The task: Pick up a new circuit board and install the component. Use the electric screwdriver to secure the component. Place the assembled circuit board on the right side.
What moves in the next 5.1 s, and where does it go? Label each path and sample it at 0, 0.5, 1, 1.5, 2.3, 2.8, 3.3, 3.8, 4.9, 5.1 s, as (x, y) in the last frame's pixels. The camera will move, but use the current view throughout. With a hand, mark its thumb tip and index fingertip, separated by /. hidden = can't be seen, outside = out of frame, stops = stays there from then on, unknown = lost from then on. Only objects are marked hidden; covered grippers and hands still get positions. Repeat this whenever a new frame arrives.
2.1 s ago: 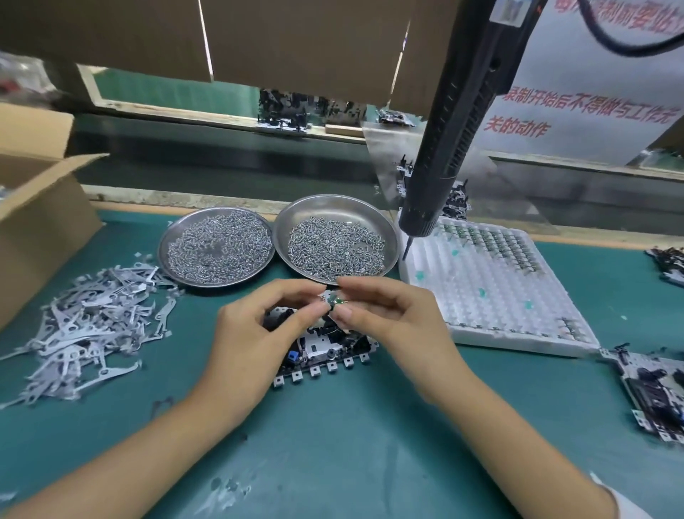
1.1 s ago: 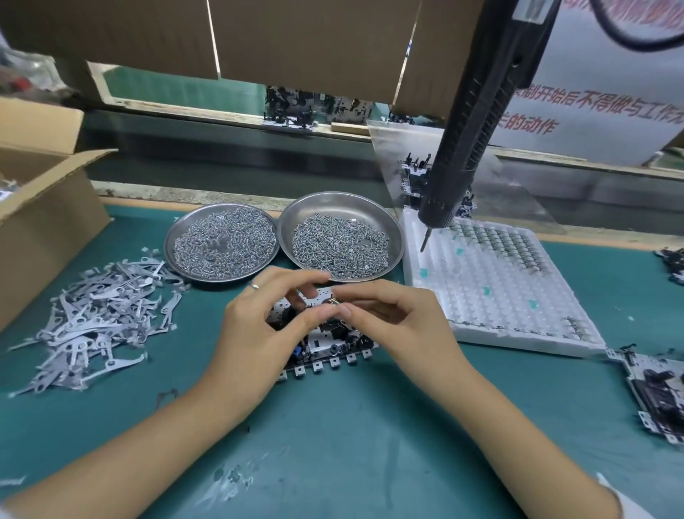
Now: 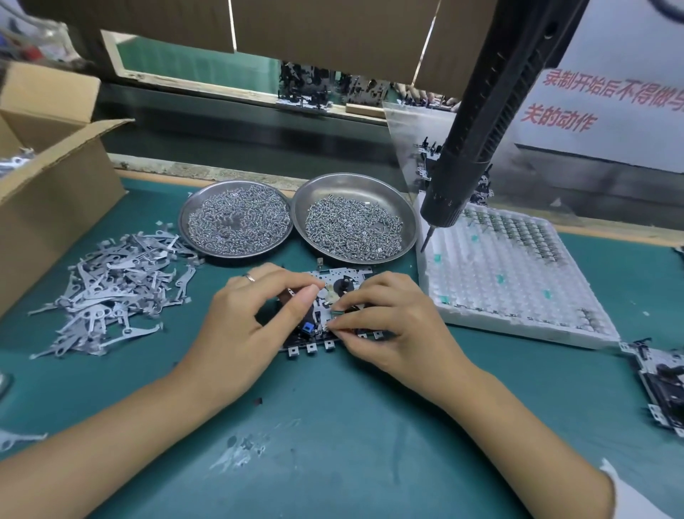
black electric screwdriver: (494, 91) (494, 91) (494, 91) (509, 34) (438, 131) (439, 132) (441, 134) (439, 141) (499, 61) (499, 61)
black and silver mechanism board: (326, 310) (326, 310) (334, 307) (334, 299) (313, 308) (312, 309) (313, 310) (321, 309) (379, 370) (519, 374)
left hand: (315, 292)/(329, 284) (337, 339)/(340, 297) (339, 338)/(342, 315) (346, 334)/(346, 315) (337, 335)/(336, 317) (336, 334)/(336, 316) (338, 335)/(338, 316) (341, 336)/(343, 312) (310, 291)/(331, 279) (304, 288)/(328, 275)
right hand: (336, 328)/(328, 320) (338, 330)/(326, 315) (393, 260)/(381, 244) (444, 72)/(528, 25) (361, 174)/(386, 177) (361, 176)/(385, 180) (359, 171)/(388, 181) (369, 171)/(394, 175) (340, 432)/(355, 369) (488, 404)/(498, 359)

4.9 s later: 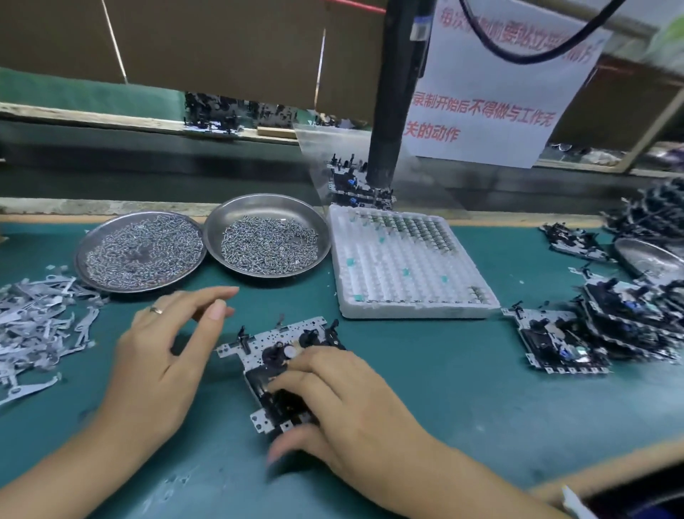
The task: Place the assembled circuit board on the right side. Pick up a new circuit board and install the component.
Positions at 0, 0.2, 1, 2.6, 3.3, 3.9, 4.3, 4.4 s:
black and silver mechanism board: (286, 369) (374, 343) (549, 328) (523, 317) stops
black and silver mechanism board: (355, 180) (355, 180) (355, 180) (325, 144) (241, 343) (243, 322) stops
thin grey metal lever: hidden hidden hidden hidden hidden hidden (88, 287) (101, 283)
left hand: (218, 310)/(240, 296) (212, 308)/(238, 293) (205, 307)/(227, 292) (289, 159)/(307, 136) (238, 387)/(228, 335) (86, 299)/(95, 273) (99, 285)/(119, 267) (126, 275)/(138, 262)
right hand: (263, 438)/(276, 376) (378, 377)/(383, 338) (523, 361)/(519, 316) (326, 263)/(316, 235) (252, 378)/(245, 333) (264, 348)/(252, 316) (261, 345)/(252, 313) (267, 328)/(256, 302)

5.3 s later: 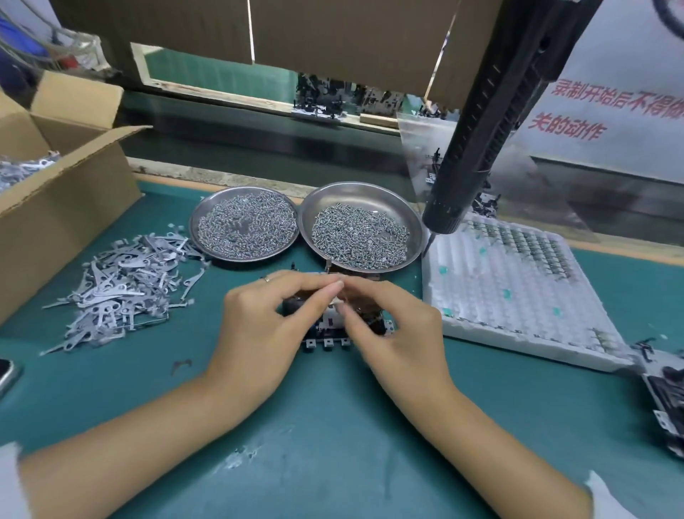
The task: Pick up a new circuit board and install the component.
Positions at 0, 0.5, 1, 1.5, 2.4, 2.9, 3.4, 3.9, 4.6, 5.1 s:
thin grey metal lever: (338, 296) (337, 301) (337, 317) (337, 321) (349, 317) (349, 317) (349, 317) (349, 317) hidden hidden
left hand: (340, 286)/(343, 272) (339, 302)/(340, 309) (342, 311)/(336, 315) (332, 318)/(334, 320) (296, 249)/(299, 240) (255, 227)/(252, 224) (267, 229)/(271, 220) (300, 243)/(302, 229) (345, 273)/(343, 258) (346, 272)/(340, 245)
right hand: (341, 303)/(336, 277) (354, 304)/(340, 292) (343, 330)/(336, 307) (355, 322)/(354, 325) (371, 288)/(360, 295) (368, 289)/(356, 296) (362, 243)/(361, 211) (361, 245)/(359, 244) (370, 243)/(372, 243) (352, 261)/(349, 253)

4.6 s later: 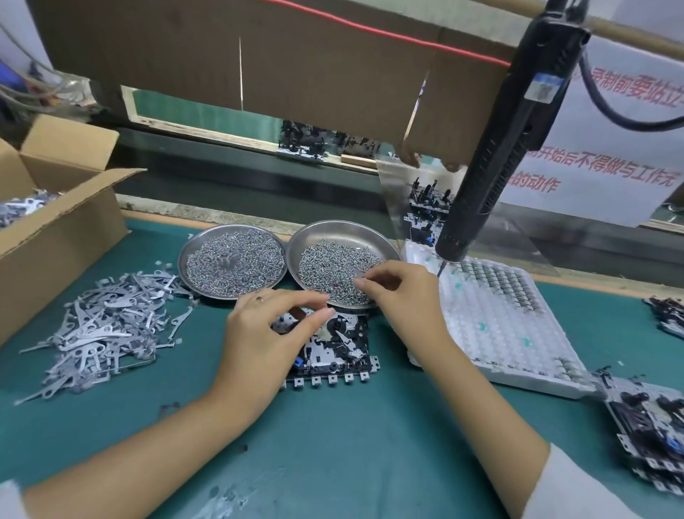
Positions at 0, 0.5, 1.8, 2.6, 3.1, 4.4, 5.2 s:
small green and metal component: hidden hidden hidden hidden (531, 299) (348, 320) (336, 339)
left hand: (335, 312)/(333, 297) (337, 311)/(330, 286) (338, 315)/(330, 293) (325, 304)/(326, 291) (331, 310)/(328, 291) (347, 326)/(350, 312) (346, 343)/(342, 293)
right hand: (356, 280)/(358, 280) (341, 300)/(338, 292) (340, 307)/(323, 308) (555, 313)/(522, 294) (559, 307)/(527, 295) (351, 326)/(348, 311) (338, 342)/(333, 321)

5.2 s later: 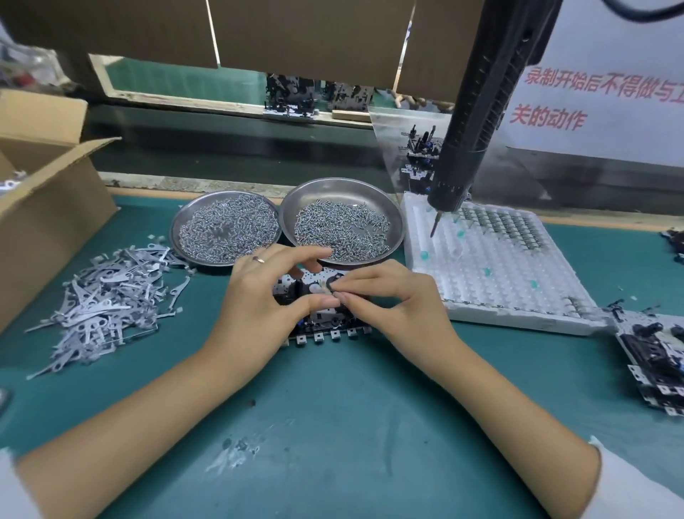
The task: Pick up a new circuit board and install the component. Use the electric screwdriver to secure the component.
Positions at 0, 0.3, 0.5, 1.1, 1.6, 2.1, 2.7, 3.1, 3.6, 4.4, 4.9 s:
black electric screwdriver: (489, 80) (489, 80) (489, 80) (489, 80) (473, 74) (404, 102) (396, 122) (398, 127) (403, 131) (401, 133) (478, 58)
black and silver mechanism board: (318, 307) (318, 307) (318, 307) (318, 307) (318, 304) (313, 303) (297, 305) (297, 305) (297, 306) (309, 305) (311, 306)
small green and metal component: (333, 293) (320, 315) (319, 320) (321, 316) (333, 314) (334, 316) (332, 317) (333, 316) (332, 316) (335, 317) outside
left hand: (342, 295)/(335, 246) (283, 271)/(292, 263) (281, 265)/(289, 262) (325, 324)/(328, 298) (328, 325)/(330, 306) (328, 327)/(330, 306) (324, 327)/(326, 311) (324, 327)/(324, 310) (324, 328)/(324, 311) (325, 327)/(330, 303) (320, 350)/(319, 252)
right hand: (337, 297)/(329, 275) (324, 316)/(317, 307) (323, 320)/(318, 314) (329, 320)/(318, 310) (418, 142)/(486, 95) (347, 148)/(374, 142) (327, 175)/(356, 178) (326, 177)/(354, 176) (325, 182)/(354, 183) (331, 176)/(358, 174) (338, 283)/(359, 246)

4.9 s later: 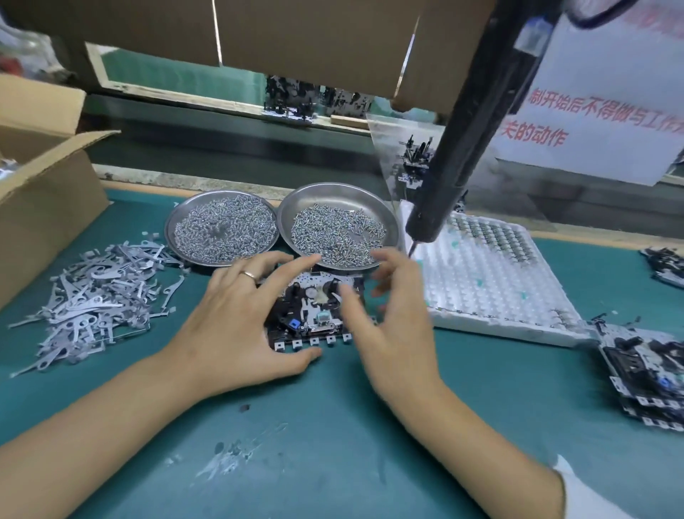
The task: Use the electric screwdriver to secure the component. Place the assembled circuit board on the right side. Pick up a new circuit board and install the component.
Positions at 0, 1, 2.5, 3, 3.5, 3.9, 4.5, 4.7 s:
black and silver mechanism board: (312, 311) (602, 328) (621, 341) stops
black and silver mechanism board: hidden (465, 198) hidden (464, 117) (350, 276) (318, 321) (316, 315) (316, 316)
left hand: (318, 355)/(320, 257) (331, 369)/(347, 297) unknown
right hand: (339, 289)/(361, 253) (550, 333)/(568, 297) (388, 290)/(397, 251) (395, 285)/(408, 234) (425, 268)/(415, 246) (331, 355)/(323, 324) (332, 348)/(323, 317) (332, 345)/(323, 315)

